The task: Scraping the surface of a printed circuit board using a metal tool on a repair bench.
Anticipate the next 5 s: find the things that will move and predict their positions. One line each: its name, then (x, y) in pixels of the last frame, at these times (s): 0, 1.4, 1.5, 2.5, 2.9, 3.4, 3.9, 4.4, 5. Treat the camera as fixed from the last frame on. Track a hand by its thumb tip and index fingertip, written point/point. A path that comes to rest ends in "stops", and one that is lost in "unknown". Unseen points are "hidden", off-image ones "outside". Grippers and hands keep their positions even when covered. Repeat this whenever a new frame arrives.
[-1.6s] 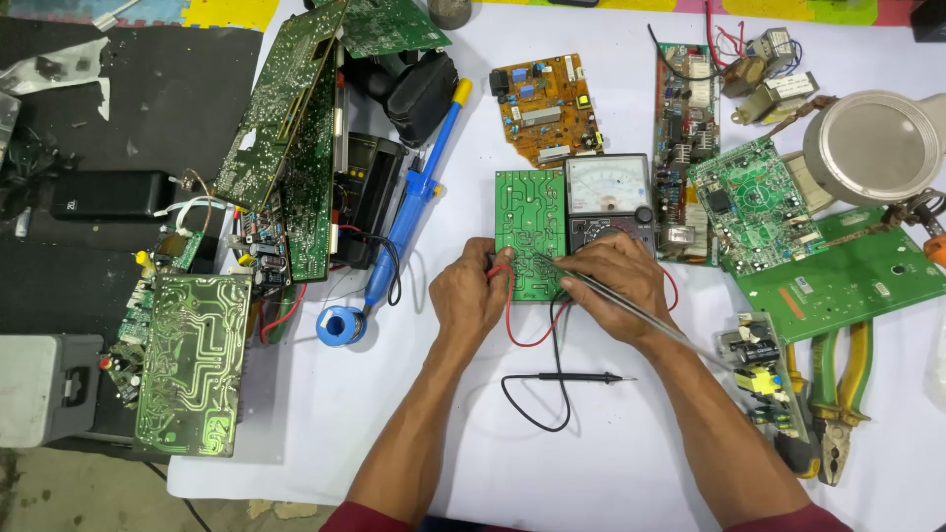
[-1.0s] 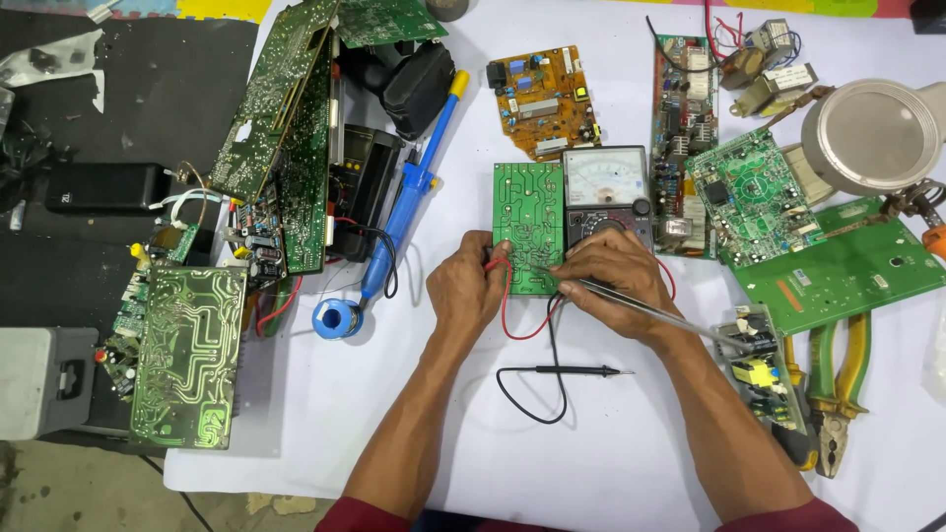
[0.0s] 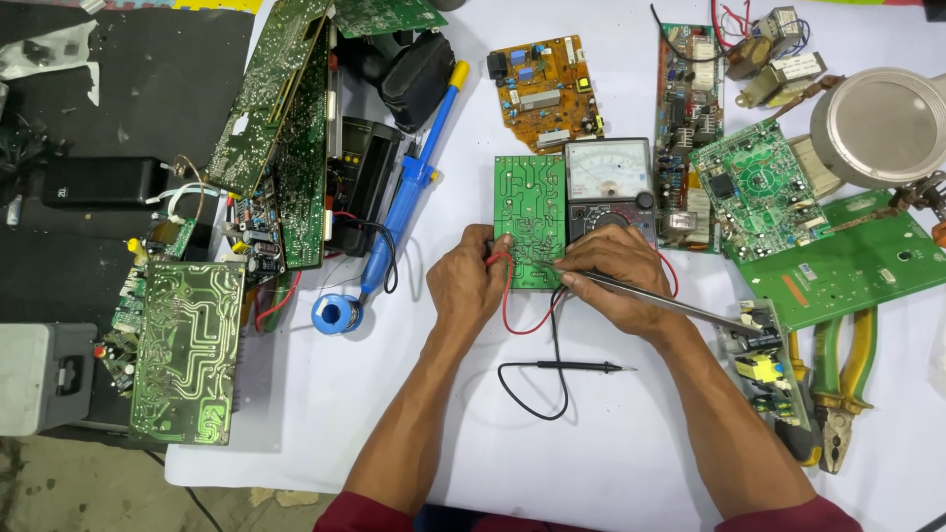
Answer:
small green circuit board: (529, 222) (529, 220) (529, 221) (531, 224) (533, 182) stops
long metal tweezers: (656, 300) (652, 305) (644, 304) (642, 310) (602, 279) (598, 289) (611, 303) (609, 303) (601, 294)
red multimeter probe: (494, 259) (494, 257) (494, 258) (490, 233) (491, 207) stops
left hand: (506, 242)/(491, 243) (506, 243)/(492, 241) (507, 242)/(492, 242) (519, 239)/(507, 225) (506, 203)/(509, 178) (520, 214)/(512, 166) stops
right hand: (560, 275)/(559, 272) (556, 271)/(557, 269) (560, 267)/(559, 262) (551, 276)/(553, 264) (544, 226)/(546, 206) (550, 239)/(551, 226) (549, 247)/(549, 238) (550, 244)/(551, 235) (552, 238)/(550, 226)

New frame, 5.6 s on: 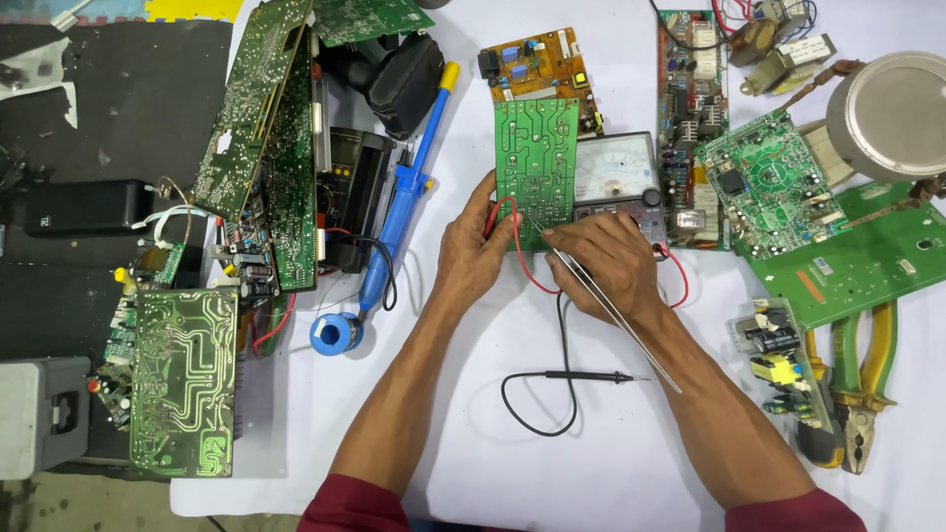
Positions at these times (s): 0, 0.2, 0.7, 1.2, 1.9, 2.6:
black multimeter probe: (594, 375) (594, 375) (594, 375) (594, 380) (584, 396) (584, 396)
left hand: (517, 215)/(503, 167) (513, 218)/(501, 171) (515, 218)/(505, 174) (511, 222)/(501, 187) (511, 223)/(499, 189) (512, 227)/(489, 179)
right hand: (547, 253)/(547, 244) (547, 252)/(548, 242) (555, 238)/(555, 224) (553, 244)/(550, 235) stops

